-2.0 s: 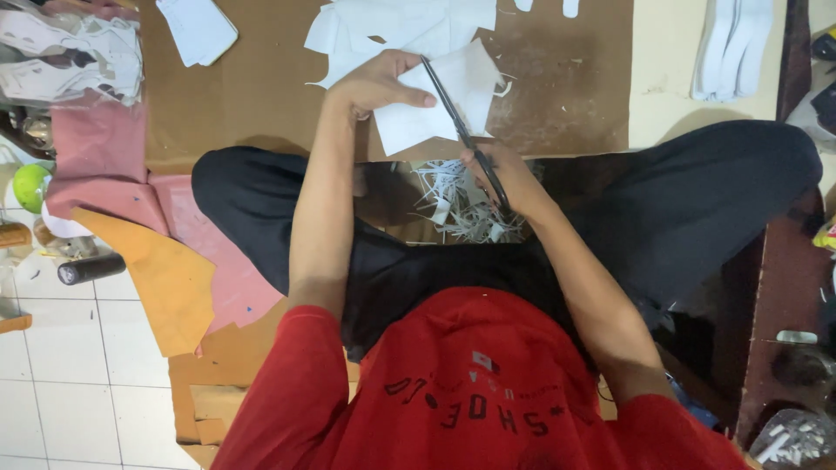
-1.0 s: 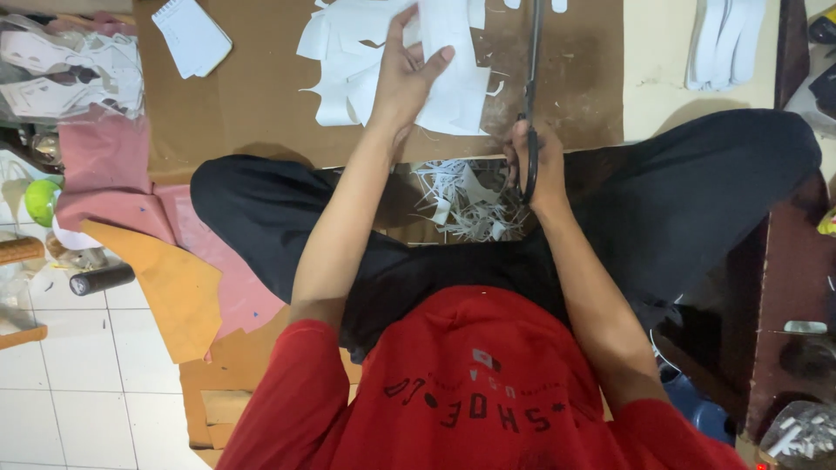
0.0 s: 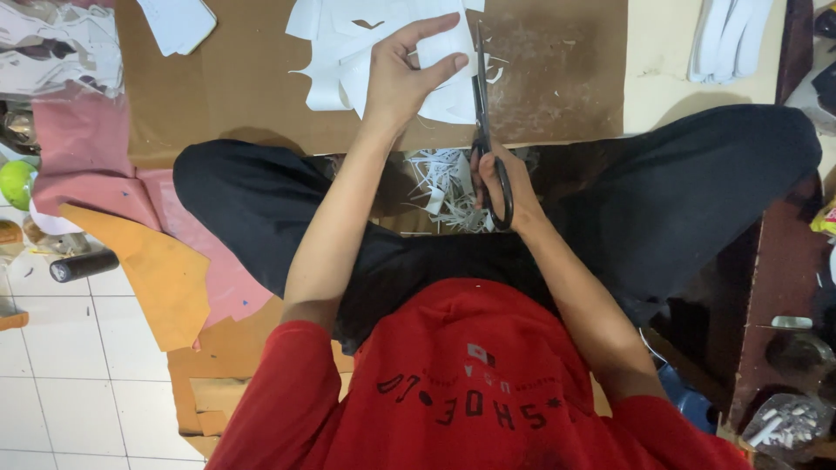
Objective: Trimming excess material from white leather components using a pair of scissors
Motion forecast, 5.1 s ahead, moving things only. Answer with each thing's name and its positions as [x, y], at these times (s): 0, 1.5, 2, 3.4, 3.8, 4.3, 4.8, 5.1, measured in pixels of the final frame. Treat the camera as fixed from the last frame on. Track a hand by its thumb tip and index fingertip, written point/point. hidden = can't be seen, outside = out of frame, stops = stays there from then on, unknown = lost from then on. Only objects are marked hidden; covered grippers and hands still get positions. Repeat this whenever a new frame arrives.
white leather piece: [444, 46] [449, 42] [448, 42] [457, 42] [470, 50] [469, 48] stops
left hand: [461, 65]/[453, 23] [468, 75]/[463, 30] [467, 74]/[461, 30] [477, 81]/[467, 29] [484, 99]/[480, 34] [467, 97]/[466, 19] [456, 85]/[452, 5] [452, 79]/[444, 2]
right hand: [489, 158]/[473, 171] [484, 146]/[479, 178] [482, 147]/[479, 180] [487, 142]/[483, 178] [495, 138]/[480, 166] [504, 141]/[483, 171] [502, 145]/[483, 173] [500, 147]/[483, 177]

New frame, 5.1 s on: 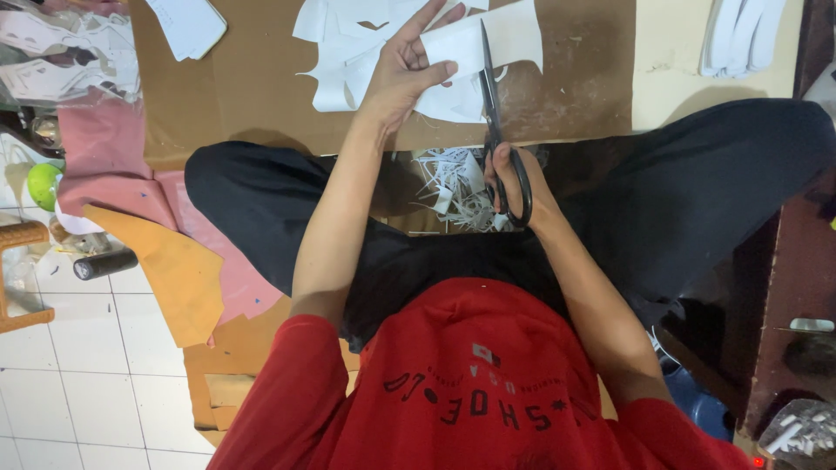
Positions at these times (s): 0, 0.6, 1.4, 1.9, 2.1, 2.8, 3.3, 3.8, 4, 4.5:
white leather piece: [473, 43] [469, 46] [472, 38] [476, 43] [475, 45] [478, 57] [476, 53] [481, 58] [486, 61] [477, 66]
left hand: [457, 80]/[447, 3] [447, 65]/outside [470, 63]/[460, 44] [475, 70]/[462, 51] [469, 68]/[457, 53] [469, 66]/[462, 38] [468, 65]/[462, 36] [476, 78]/[473, 48] [481, 82]/[479, 52] [475, 60]/[471, 63]
right hand: [504, 147]/[489, 177] [499, 149]/[489, 184] [485, 148]/[482, 178] [495, 142]/[485, 174] [495, 143]/[486, 175] [491, 146]/[486, 179] [487, 143]/[484, 178] [490, 140]/[486, 171] [494, 133]/[488, 162] [493, 141]/[485, 169]

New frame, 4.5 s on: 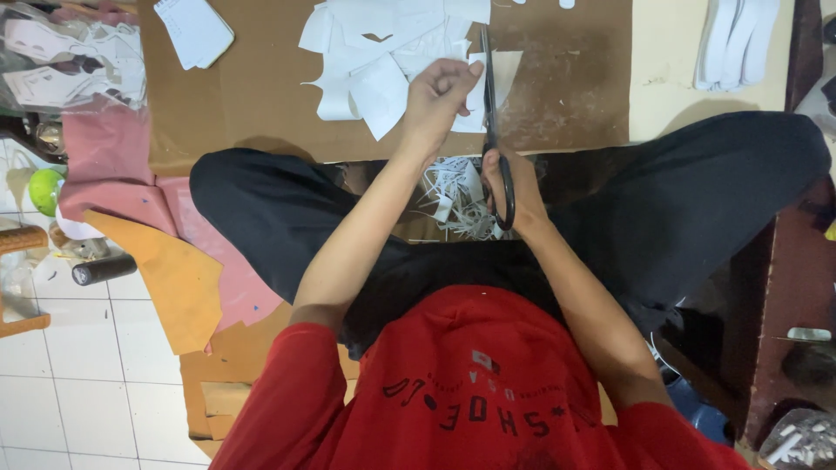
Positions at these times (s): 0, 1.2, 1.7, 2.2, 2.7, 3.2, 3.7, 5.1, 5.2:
black scissors: [492, 136] [494, 132] [492, 135] [494, 130] [495, 132] [494, 131] [493, 134] [573, 120] [580, 118]
white leather piece: [477, 78] [472, 81] [471, 73] [469, 80] [462, 71] [465, 58] [465, 51] hidden hidden
left hand: [475, 73]/[471, 75] [473, 72]/[477, 80] [470, 69]/[471, 77] [481, 84]/[481, 91] [473, 79]/[475, 81] [469, 70]/[468, 81] [466, 64]/[461, 78] outside outside
right hand: [492, 151]/[484, 179] [496, 152]/[488, 179] [493, 155]/[489, 183] [499, 152]/[481, 174] [500, 152]/[486, 175] [499, 150]/[489, 178] [493, 153]/[490, 182] [599, 126]/[540, 160] [604, 126]/[544, 159]

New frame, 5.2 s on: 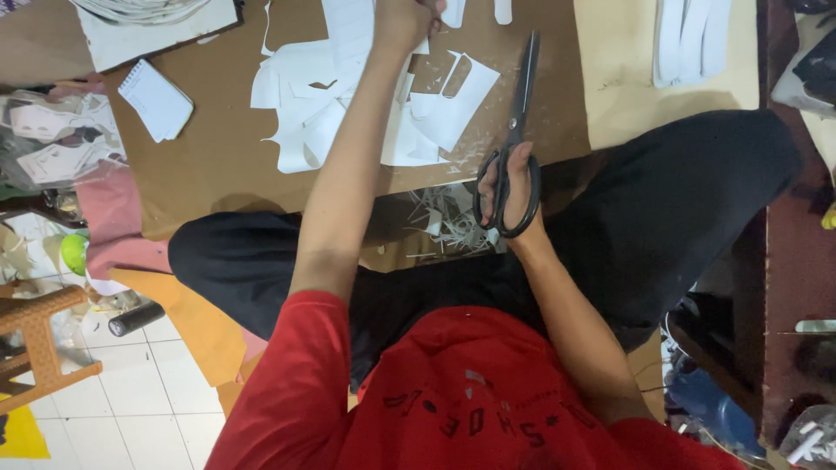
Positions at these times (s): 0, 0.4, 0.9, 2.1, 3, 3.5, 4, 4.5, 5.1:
black scissors: [515, 137] [520, 135] [527, 134] [440, 180] [440, 169] [438, 168] [440, 170] [460, 132] [479, 126]
white leather offcut: [462, 102] [462, 102] [464, 100] [391, 81] [408, 90] [394, 127] [387, 135] [413, 154] [411, 116]
left hand: [442, 8]/[442, 13] [518, 8]/[511, 7] [452, 100]/[436, 68] [397, 98]/[386, 72] [418, 113]/[407, 82] [396, 124]/[409, 108] [388, 124]/[401, 106] [417, 168]/[429, 123] [419, 126]/[417, 105]
right hand: [535, 145]/[490, 179] [542, 144]/[496, 177] [549, 143]/[502, 171] [434, 199]/[437, 210] [436, 183]/[445, 209] [440, 186]/[440, 206] [441, 185]/[450, 214] [429, 175]/[443, 162] [450, 149]/[455, 148]

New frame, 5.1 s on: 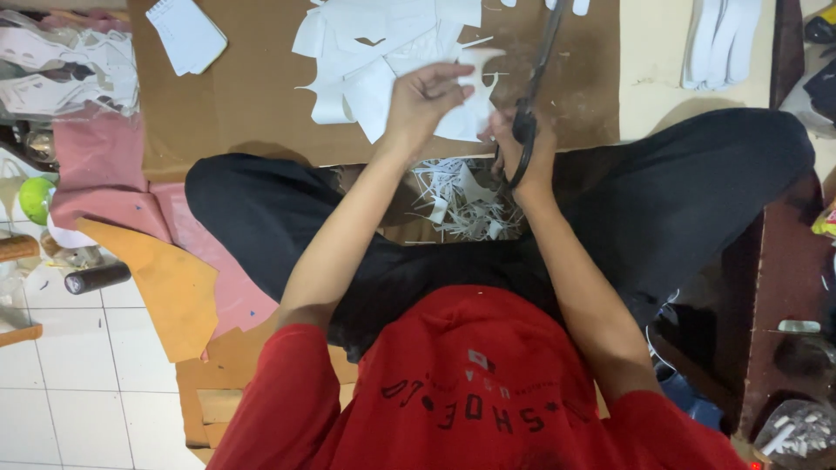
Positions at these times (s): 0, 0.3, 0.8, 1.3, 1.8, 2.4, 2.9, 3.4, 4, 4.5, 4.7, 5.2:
black scissors: [528, 102] [468, 146] [468, 142] [471, 140] [472, 140] [475, 137] [477, 137] [477, 139] [485, 132] [480, 136] [483, 129] [486, 128]
white leather offcut: [475, 76] [440, 46] [444, 57] [450, 59] [451, 59] [455, 63] [456, 65] [455, 66] [468, 79] [463, 87] [468, 98] [464, 96]
left hand: [467, 94]/[468, 72] [435, 70]/[424, 35] [447, 83]/[441, 52] [452, 85]/[445, 52] [453, 84]/[446, 52] [457, 93]/[450, 52] [459, 90]/[451, 50] [457, 91]/[451, 50] [469, 106]/[465, 63] [464, 78]/[464, 88] [472, 90]/[466, 104] [467, 86]/[463, 98]
right hand: [496, 121]/[497, 123] [466, 166]/[456, 175] [466, 164]/[458, 167] [472, 160]/[464, 179] [471, 157]/[467, 182] [472, 158]/[468, 179] [472, 154]/[472, 183] [471, 155]/[475, 186] [479, 147]/[476, 177] [476, 150]/[473, 180] [483, 147]/[473, 174] [488, 147]/[476, 171]

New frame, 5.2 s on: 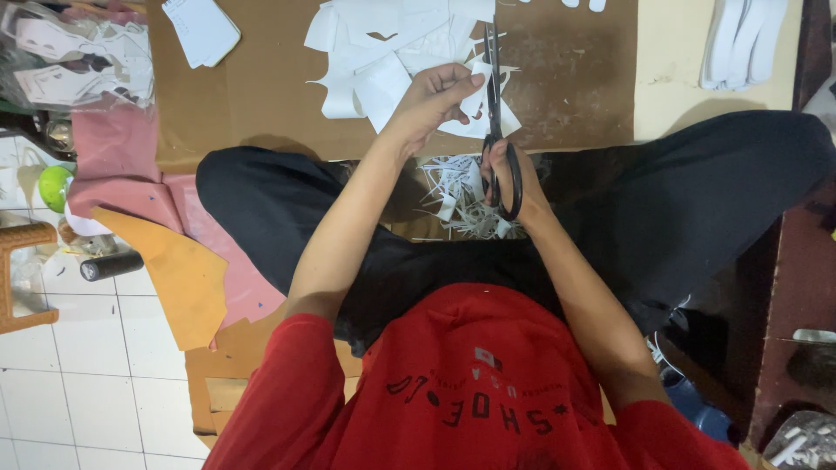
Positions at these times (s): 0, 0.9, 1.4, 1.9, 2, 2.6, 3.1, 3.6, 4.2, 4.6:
white leather offcut: [475, 91] [471, 87] [468, 76] [458, 71] [457, 70] [452, 67] [456, 59] [468, 61] [468, 55] [469, 52]
left hand: [478, 81]/[474, 93] [477, 82]/[473, 91] [466, 74]/[467, 80] [461, 70]/[463, 71] [461, 69]/[463, 69] [458, 66]/[461, 67] [449, 56]/[438, 55] [472, 81]/[462, 64] [468, 76]/[459, 53] [467, 78]/[461, 49]

